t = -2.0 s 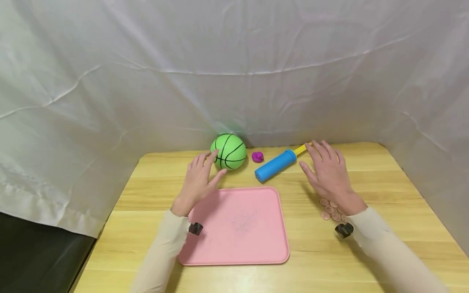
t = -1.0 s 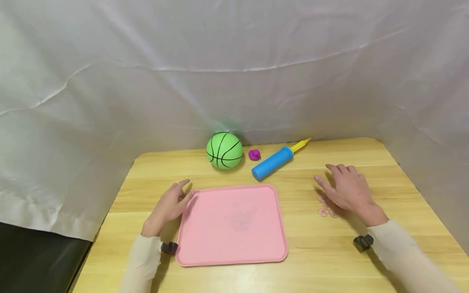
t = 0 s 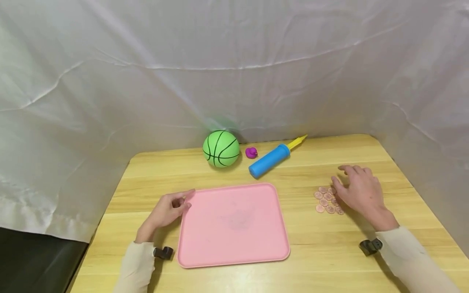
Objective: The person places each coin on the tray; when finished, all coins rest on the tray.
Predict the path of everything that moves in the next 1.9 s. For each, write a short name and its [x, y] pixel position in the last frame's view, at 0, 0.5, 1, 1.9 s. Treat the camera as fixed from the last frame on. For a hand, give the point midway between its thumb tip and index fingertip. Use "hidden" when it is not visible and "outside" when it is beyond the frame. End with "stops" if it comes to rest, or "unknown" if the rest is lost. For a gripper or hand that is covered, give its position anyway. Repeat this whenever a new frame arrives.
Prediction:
pink plastic tray: [233, 225] [242, 224] [256, 221] [262, 218]
left hand: [193, 199] [201, 196] [212, 193] [217, 195]
right hand: [337, 173] [332, 179] [323, 182] [317, 184]

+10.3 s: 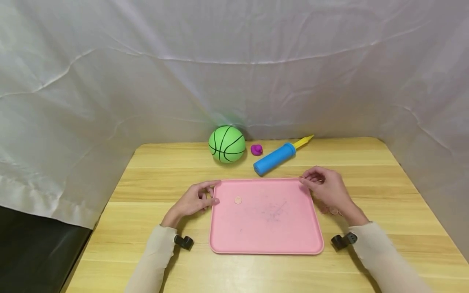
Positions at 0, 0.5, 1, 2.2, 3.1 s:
pink coin: [303, 181] [277, 191] [263, 196] [247, 198] [248, 197]
right hand: [303, 180] [280, 190] [266, 194] [247, 194] [264, 187]

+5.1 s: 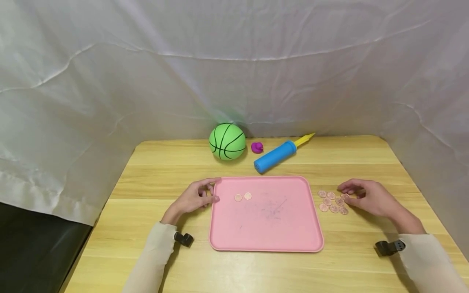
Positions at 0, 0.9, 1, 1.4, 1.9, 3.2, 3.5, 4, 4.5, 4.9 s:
pink coin: [345, 196] [347, 198] [347, 198] [347, 197] [347, 196] [312, 192] [301, 193] [278, 197] [265, 195] [257, 196]
right hand: [342, 194] [342, 195] [343, 195] [344, 197] [343, 197] [311, 188] [299, 191] [276, 194] [263, 194] [255, 194]

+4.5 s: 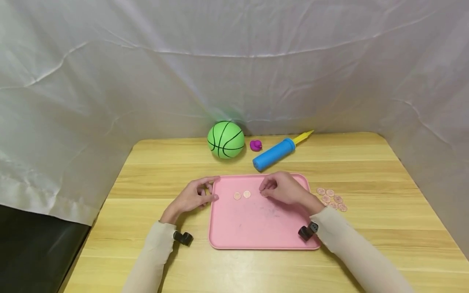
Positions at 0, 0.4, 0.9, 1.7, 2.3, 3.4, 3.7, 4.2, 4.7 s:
right hand: [262, 192] [254, 193] [260, 191] [288, 190] [307, 188] [328, 192] [328, 192] [327, 192] [324, 192]

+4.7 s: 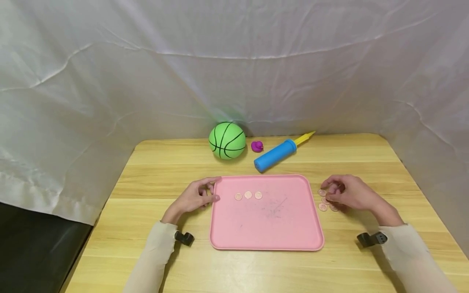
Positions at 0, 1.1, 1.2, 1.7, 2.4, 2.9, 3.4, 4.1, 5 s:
pink coin: [330, 195] [298, 196] [294, 196] [279, 195] [268, 195] stops
right hand: [325, 193] [299, 197] [295, 196] [278, 195] [268, 189] [269, 189] [272, 190] [294, 181] [316, 184]

